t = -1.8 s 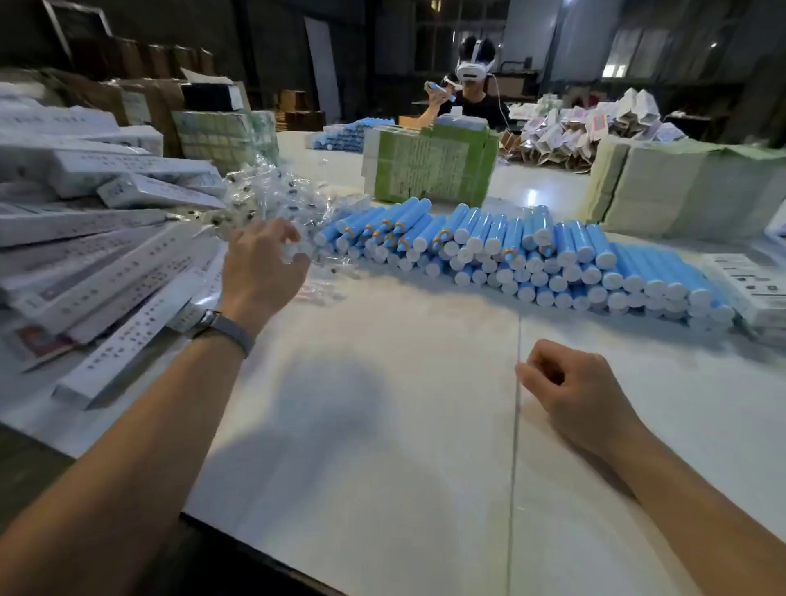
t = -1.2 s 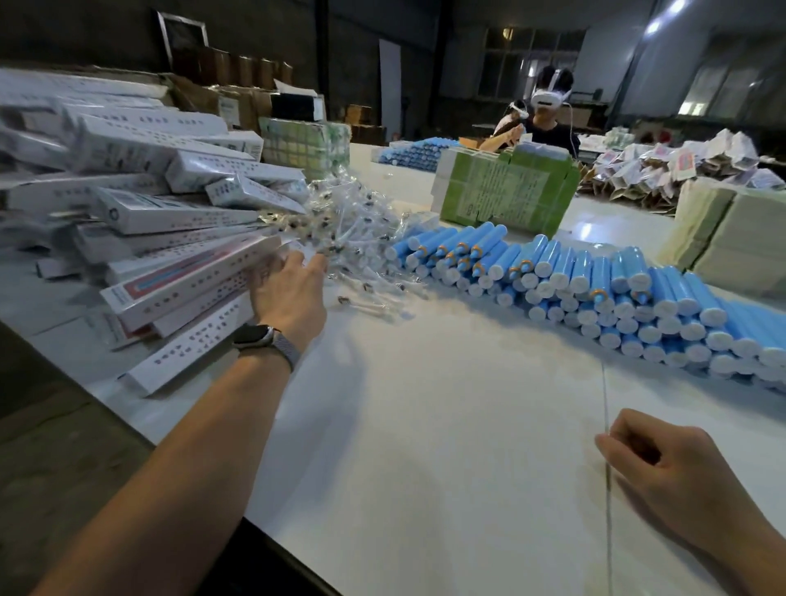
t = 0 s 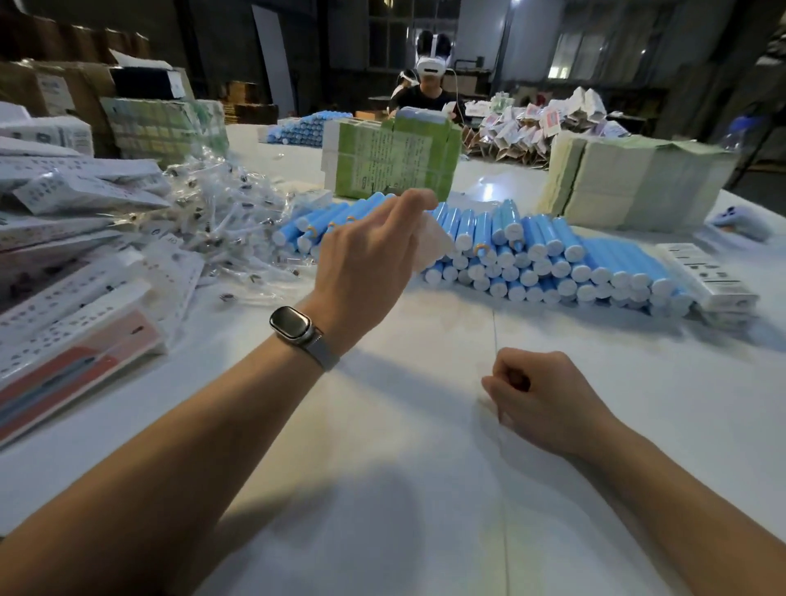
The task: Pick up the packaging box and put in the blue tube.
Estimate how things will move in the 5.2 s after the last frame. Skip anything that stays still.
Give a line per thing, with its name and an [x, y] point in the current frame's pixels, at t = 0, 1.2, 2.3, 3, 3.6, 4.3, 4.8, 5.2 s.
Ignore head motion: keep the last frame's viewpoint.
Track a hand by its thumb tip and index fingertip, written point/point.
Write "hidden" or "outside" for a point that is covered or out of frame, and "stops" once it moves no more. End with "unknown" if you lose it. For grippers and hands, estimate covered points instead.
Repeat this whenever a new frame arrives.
white and pink toothbrush box: [411, 252] [488, 288] [475, 261] [457, 279] [456, 286] [440, 280] [409, 279] [344, 255]
blue tube toothbrush handle: hidden hidden [534, 172] [555, 130] [498, 196] hidden hidden hidden
left hand: [413, 217]/[431, 203] [510, 320]/[483, 251] [507, 298]/[471, 250] [497, 297]/[495, 244] [480, 261]/[493, 240] [467, 267]/[490, 243] [448, 259]/[462, 273] [378, 213]/[421, 237]
right hand: [485, 378]/[507, 396] [538, 256]/[544, 273] [523, 189]/[532, 176] [489, 200]/[527, 148] [488, 191]/[474, 230] [468, 219]/[466, 225] [438, 219]/[436, 218] [371, 209]/[363, 231]

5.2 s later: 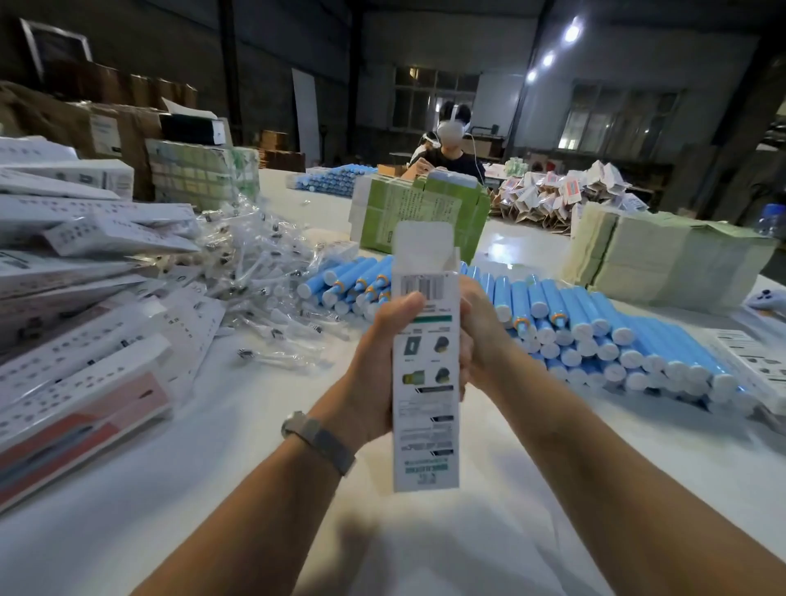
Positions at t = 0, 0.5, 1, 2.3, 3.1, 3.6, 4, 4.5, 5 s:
white and pink toothbrush box: [426, 369] [414, 355] [403, 342] [474, 393] [483, 396] [487, 396] [522, 407] [532, 425] [550, 443]
brush head in clear wrapper: [280, 360] [280, 360] hidden [537, 267] [519, 270] hidden hidden hidden hidden

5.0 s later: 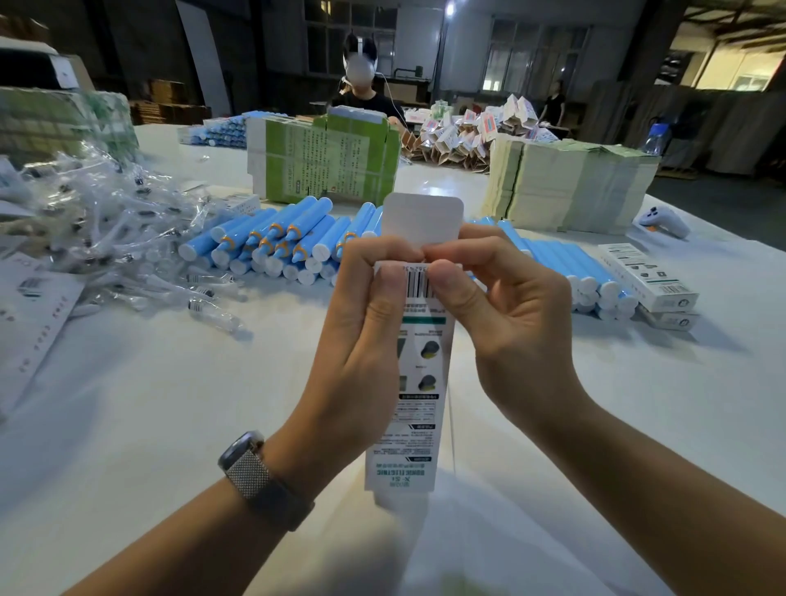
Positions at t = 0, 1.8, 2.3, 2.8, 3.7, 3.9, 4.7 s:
white and pink toothbrush box: [415, 366] [426, 375] [432, 373] [423, 372] [425, 389] [417, 391] [428, 368]
left hand: [398, 264]/[422, 263] [398, 256]/[410, 243] [411, 245]/[434, 236] [413, 240]/[435, 226] [422, 251]/[426, 279] [407, 251]/[408, 290] [414, 241]/[406, 255]

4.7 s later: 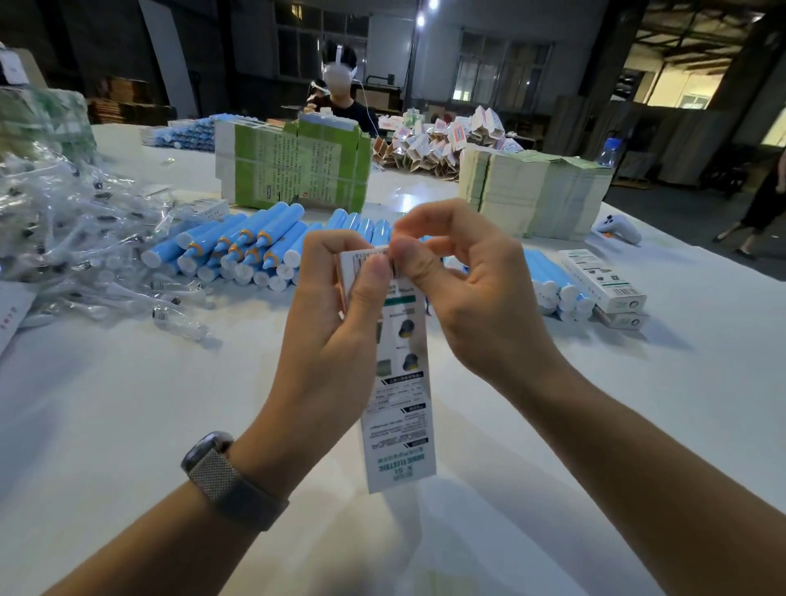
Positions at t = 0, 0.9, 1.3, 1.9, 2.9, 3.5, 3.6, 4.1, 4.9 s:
white and pink toothbrush box: [393, 369] outside outside hidden hidden hidden hidden hidden hidden
white and pink toothbrush box: hidden hidden hidden outside outside outside outside [350, 259] [377, 289]
left hand: [382, 249]/[374, 263] [553, 366]/[556, 339] [580, 395]/[609, 379] [216, 278]/[236, 279] outside/[5, 236] [56, 228]/[72, 209] [104, 171]/[110, 144] [375, 212]/[337, 165] [390, 291]/[371, 228]
right hand: [393, 238]/[389, 238] [732, 392]/[733, 383] [732, 375]/[730, 351] [263, 324]/[274, 351] [214, 304]/[221, 333] [227, 290]/[231, 314] [230, 271]/[233, 269] [363, 212]/[398, 143] [438, 253]/[448, 245]

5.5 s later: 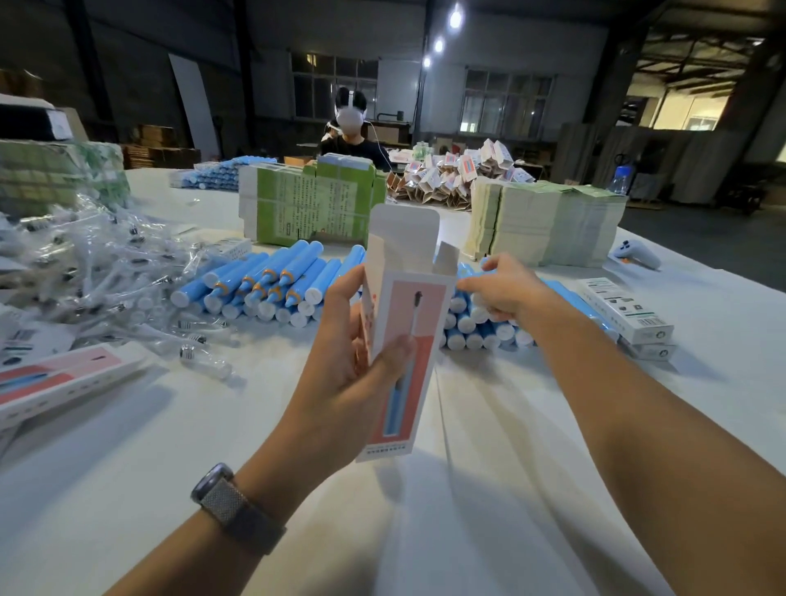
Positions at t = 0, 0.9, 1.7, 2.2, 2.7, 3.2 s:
white and pink toothbrush box: [400, 350] [420, 377] [377, 358] [310, 342] [207, 316] [340, 319]
blue tube toothbrush handle: [469, 275] [499, 200] hidden hidden [311, 278] hidden
brush head in clear wrapper: [203, 361] [203, 361] [203, 361] [254, 334] [323, 298] [422, 246]
left hand: [406, 339]/[389, 267] [413, 362]/[394, 296] [389, 357]/[372, 294] unknown
right hand: [457, 283]/[480, 271] [441, 268]/[455, 233] [406, 281]/[420, 231] unknown

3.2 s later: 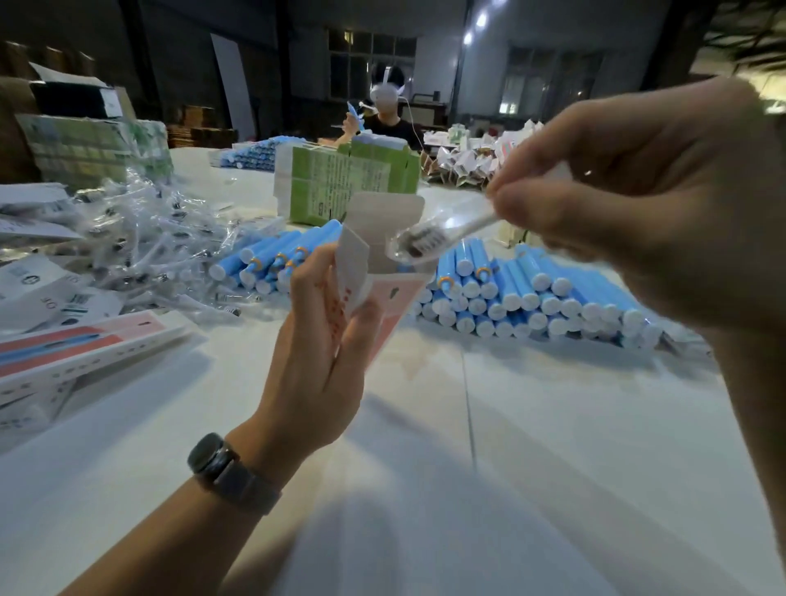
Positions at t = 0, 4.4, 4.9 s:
white and pink toothbrush box: [378, 289] [548, 398] [549, 405]
left hand: [368, 298]/[350, 244] [559, 298]/[575, 268] [548, 288]/[571, 294]
right hand: [490, 188]/[484, 192] [573, 285]/[566, 280] [572, 301]/[569, 298]

